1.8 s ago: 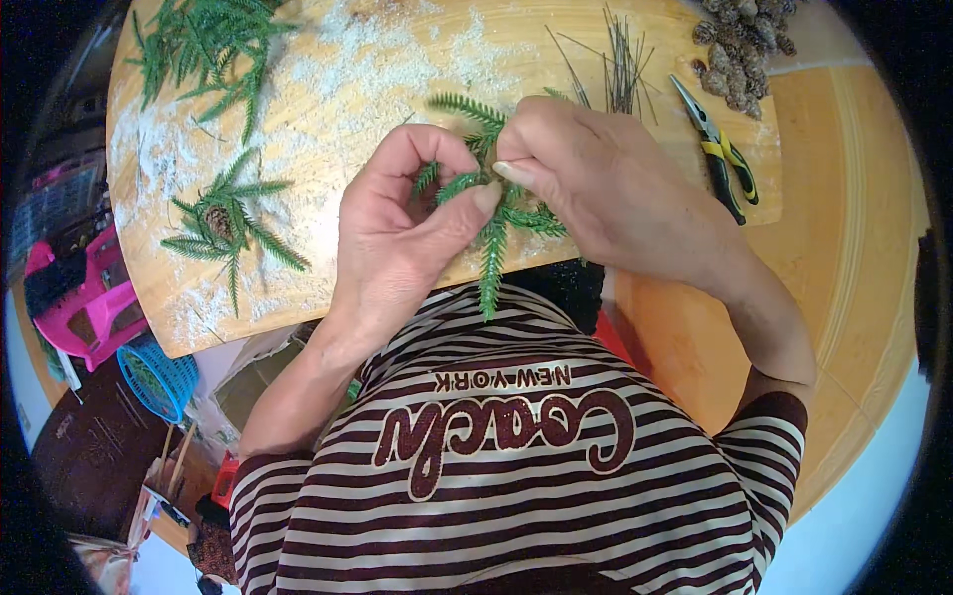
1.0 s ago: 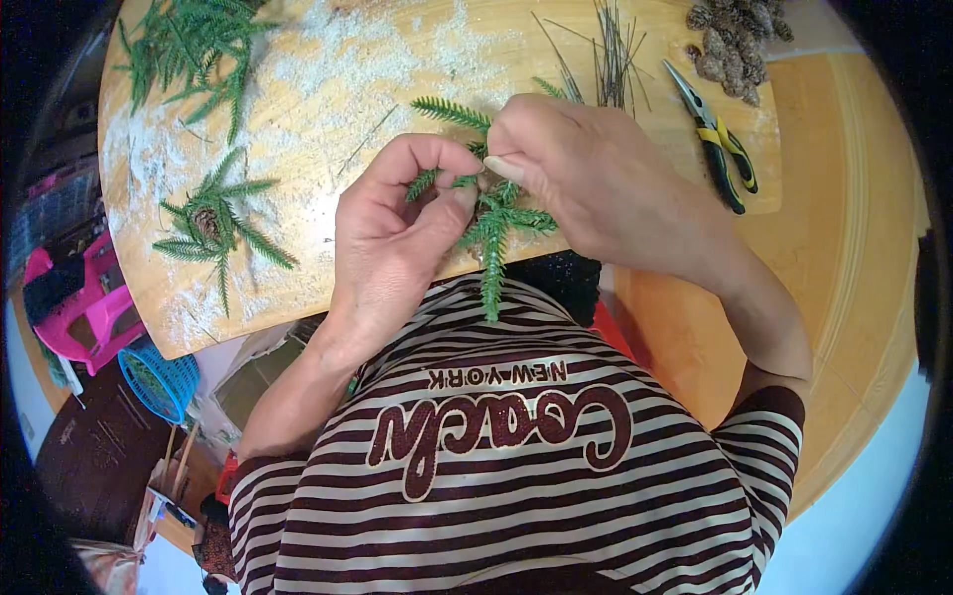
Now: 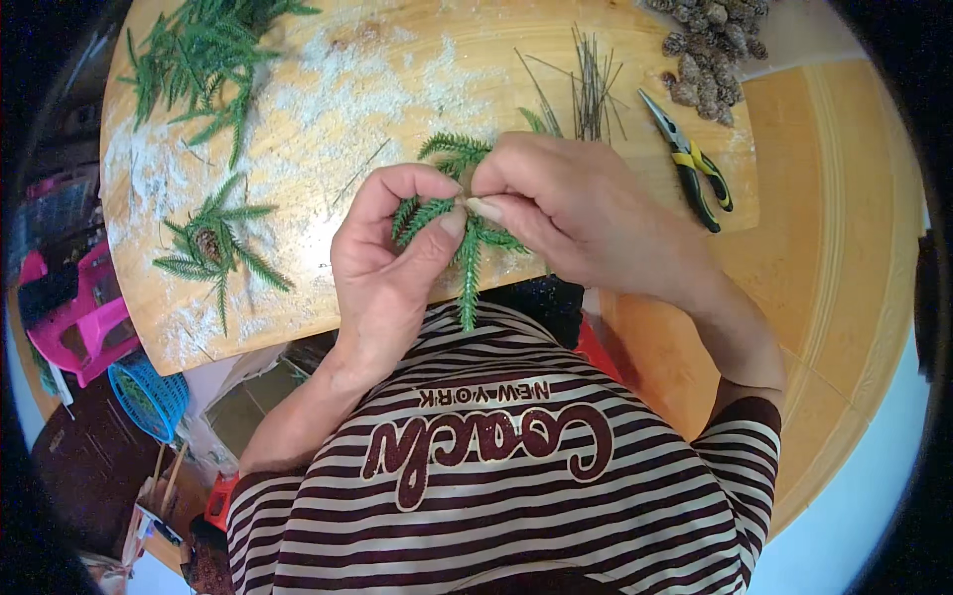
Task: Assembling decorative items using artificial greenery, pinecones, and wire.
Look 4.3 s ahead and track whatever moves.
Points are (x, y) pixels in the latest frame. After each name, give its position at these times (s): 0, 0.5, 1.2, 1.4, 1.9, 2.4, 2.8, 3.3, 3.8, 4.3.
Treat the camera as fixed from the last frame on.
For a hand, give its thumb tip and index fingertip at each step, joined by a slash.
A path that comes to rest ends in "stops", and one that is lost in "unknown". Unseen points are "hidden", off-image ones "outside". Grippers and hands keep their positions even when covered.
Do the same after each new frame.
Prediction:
green artificial pine wreath: (468, 214) (473, 201) (450, 173) (449, 167) (451, 169) (461, 171) (461, 171) (460, 171) (458, 169) (456, 163)
yellow and black needle-nose pliers: (688, 156) (688, 156) (684, 153) (687, 152) (702, 163) (702, 204) (587, 246) (563, 235) (557, 231) (551, 229)
left hand: (460, 219)/(448, 186) (460, 209)/(448, 172) (395, 176)/(394, 145) (393, 178)/(393, 147) (391, 175)/(406, 130) (416, 179)/(411, 150) (422, 183)/(413, 149) (429, 185)/(419, 156) stops
right hand: (492, 203)/(500, 188) (504, 187)/(511, 177) (689, 199)/(706, 175) (694, 191)/(706, 173) (707, 205)/(713, 213) (702, 292)/(687, 265) (609, 323)/(600, 289) (587, 310)/(583, 285) (580, 295)/(576, 274) (573, 290)/(571, 264)

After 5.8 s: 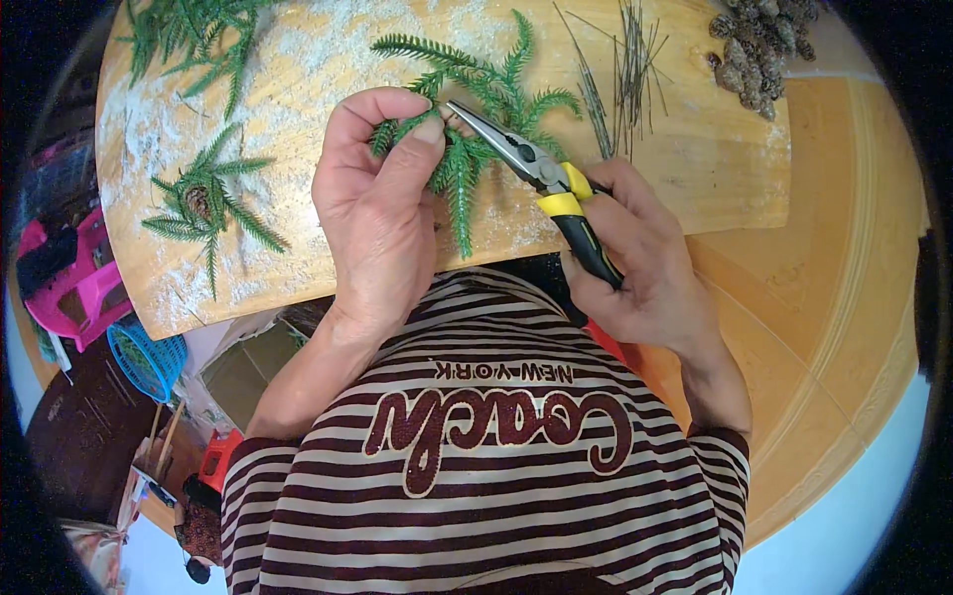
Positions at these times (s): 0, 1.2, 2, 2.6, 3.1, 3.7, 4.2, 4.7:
green artificial pine wreath: (469, 112) (480, 117) (475, 125) (475, 135) (473, 133) (471, 131) (460, 123) (458, 120)
yellow and black needle-nose pliers: (561, 193) (580, 214) (573, 213) (573, 214) (574, 217) (568, 214) (558, 217) (555, 215)
left hand: (433, 123)/(419, 99) (436, 135)/(420, 94) (428, 141)/(417, 94) (424, 147)/(427, 99) (427, 149)/(431, 101) (428, 149)/(420, 112) (422, 153)/(395, 112) (420, 144)/(397, 107)
right hand: (585, 258)/(577, 228) (600, 304)/(581, 253) (598, 307)/(574, 251) (602, 303)/(577, 258) (598, 296)/(584, 262) (592, 299)/(574, 257) (588, 317)/(561, 261) (582, 313)/(559, 264)

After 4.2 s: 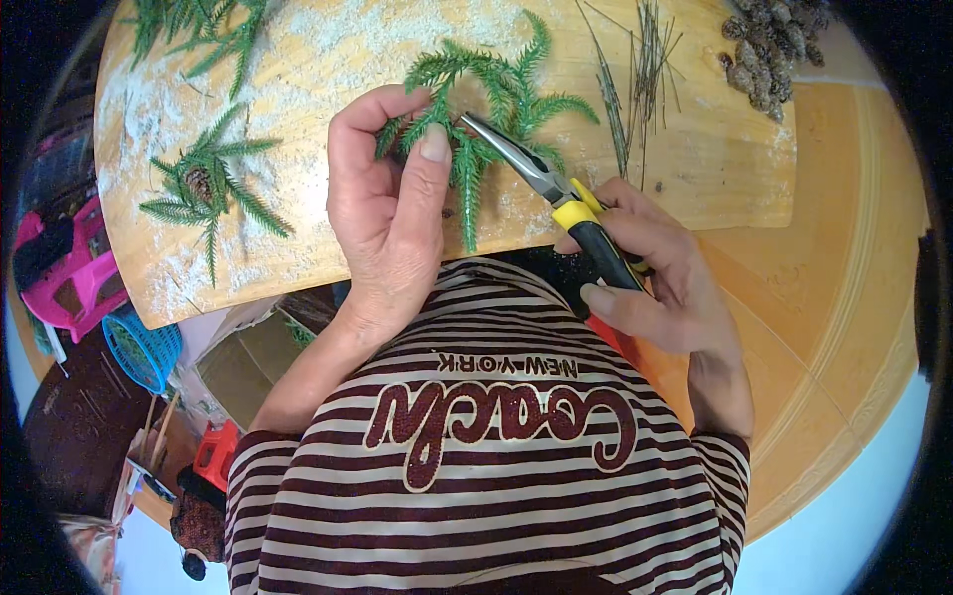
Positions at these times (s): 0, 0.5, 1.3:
right hand: (601, 308)/(574, 251) (595, 304)/(572, 254) (579, 296)/(557, 252)

